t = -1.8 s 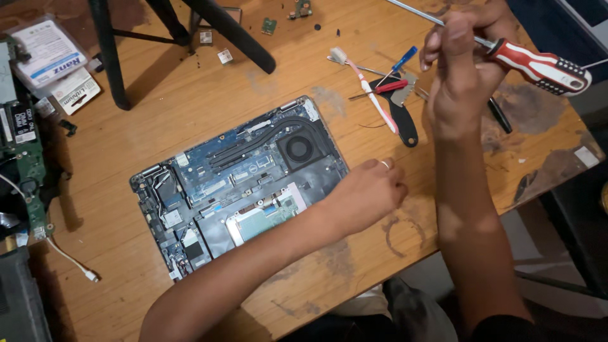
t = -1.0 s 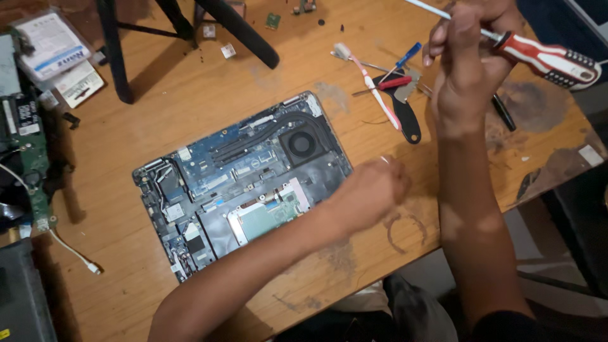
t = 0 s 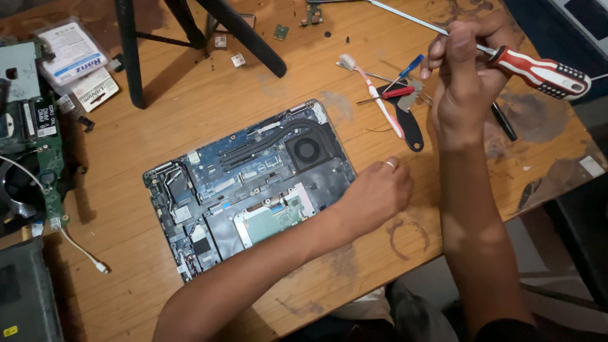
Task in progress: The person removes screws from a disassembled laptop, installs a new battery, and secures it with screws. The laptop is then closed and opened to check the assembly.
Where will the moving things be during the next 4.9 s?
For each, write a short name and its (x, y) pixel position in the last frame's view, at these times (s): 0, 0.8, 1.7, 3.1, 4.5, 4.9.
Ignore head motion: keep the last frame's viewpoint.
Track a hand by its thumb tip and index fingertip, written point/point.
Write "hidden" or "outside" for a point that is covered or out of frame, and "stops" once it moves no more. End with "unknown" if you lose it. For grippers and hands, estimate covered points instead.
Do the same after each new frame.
screwdriver with stars-and-stripes handle: (506, 58) (396, 76) (388, 86) (370, 75) (319, 72) (325, 79)
left hand: (400, 196)/(398, 188) (258, 117)/(259, 114) (272, 121)/(276, 119) (287, 143)/(298, 129) (306, 116)/(314, 106) (306, 113)/(305, 107)
right hand: (462, 35)/(459, 42) (367, 83)/(347, 92) (350, 97)/(337, 99) (332, 95)/(334, 108) (306, 96)/(301, 91) (306, 103)/(311, 96)

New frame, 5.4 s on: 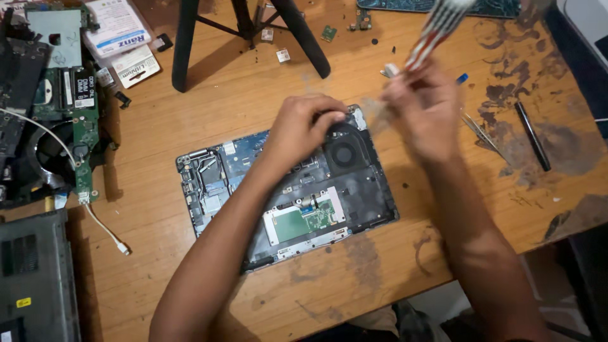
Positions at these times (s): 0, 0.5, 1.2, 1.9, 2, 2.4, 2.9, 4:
screwdriver with stars-and-stripes handle: (418, 57) (502, 78) (508, 82) (503, 84) (498, 88) (491, 90) stops
left hand: (342, 114)/(343, 109) (331, 138)/(337, 132) (334, 131)/(332, 125) (322, 135)/(335, 131) (334, 135)/(336, 133) (330, 133)/(329, 131) (329, 133)/(330, 133) (334, 135)/(327, 134)
right hand: (395, 86)/(400, 82) (499, 104)/(503, 111) (506, 107)/(508, 112) (501, 109)/(505, 115) (499, 110)/(503, 115) (493, 113)/(497, 118) stops

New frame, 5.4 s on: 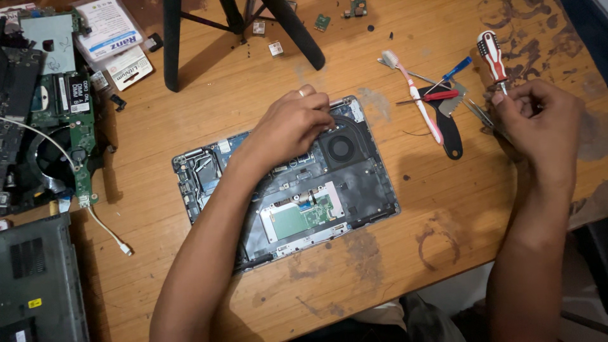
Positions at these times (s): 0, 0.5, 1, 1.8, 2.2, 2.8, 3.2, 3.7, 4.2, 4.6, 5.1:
screwdriver with stars-and-stripes handle: (500, 75) (501, 75) (498, 75) (496, 77) (497, 77) (498, 76) (490, 85) (487, 85) (491, 81) (486, 84) (486, 84)
left hand: (327, 130)/(331, 126) (330, 127)/(332, 120) (325, 125)/(323, 118) (329, 124)/(331, 124) (325, 130)/(331, 127) (327, 128)/(323, 112) (324, 129)/(322, 121) (322, 137)/(319, 134) (326, 143)/(322, 132) stops
right hand: (502, 100)/(506, 103) (501, 99)/(507, 102) (501, 101)/(507, 104) (499, 102)/(505, 106) (499, 102)/(504, 106) (498, 101)/(504, 106) (493, 108)/(500, 112) (492, 111)/(498, 113) (495, 105)/(503, 102) (434, 99)/(435, 97) (335, 126)/(343, 122)

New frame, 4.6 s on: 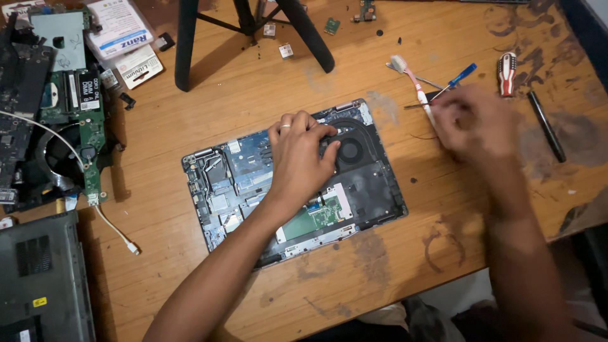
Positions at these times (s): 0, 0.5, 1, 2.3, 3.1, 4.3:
left hand: (338, 147)/(334, 134) (336, 146)/(332, 134) (338, 149)/(332, 134) (346, 155)/(334, 133) (346, 161)/(335, 133) (323, 147)/(326, 130)
right hand: (442, 104)/(443, 103) (344, 129)/(352, 125) (344, 131)/(349, 127) (343, 127)/(355, 126) (346, 130)/(357, 129) (336, 132)/(353, 127)

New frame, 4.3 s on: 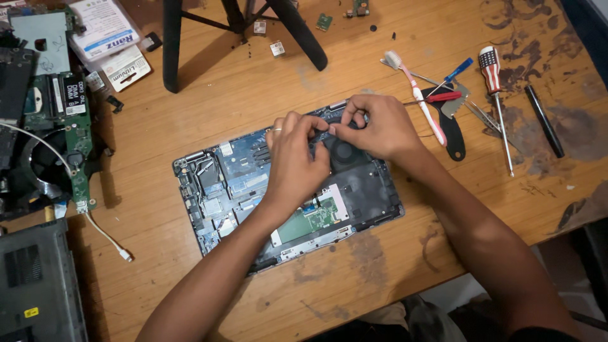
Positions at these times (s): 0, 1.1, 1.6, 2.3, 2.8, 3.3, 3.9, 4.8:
left hand: (320, 147)/(323, 130) (348, 155)/(338, 134) (320, 136)/(315, 103) (173, 175)/(152, 159) (181, 183)/(169, 166) (207, 191)/(195, 167) (208, 193)/(209, 178) (204, 174)/(200, 169)
right hand: (334, 132)/(351, 125) (368, 88)/(379, 95) (370, 155)/(350, 144) (350, 151)/(347, 132) (351, 129)/(351, 104) (347, 128)/(346, 107) (349, 127)/(346, 112) (347, 127)/(345, 112)

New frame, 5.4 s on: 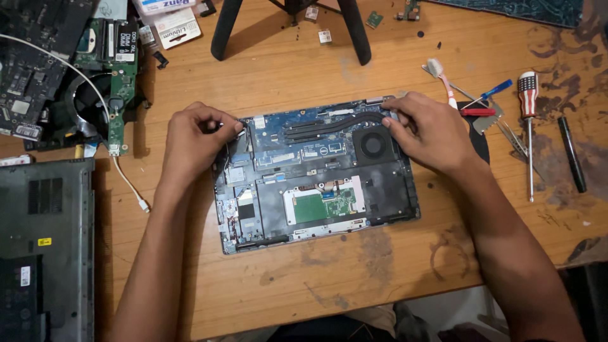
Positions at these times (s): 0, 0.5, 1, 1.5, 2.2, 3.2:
black laptop battery: (14, 296) (14, 296) (14, 296) (14, 296) (14, 296) (8, 321)
left hand: (237, 128)/(234, 122) (235, 127)/(230, 126) (235, 127)/(233, 126) (240, 128)/(228, 131) (240, 129)/(232, 130) (46, 338)/outside

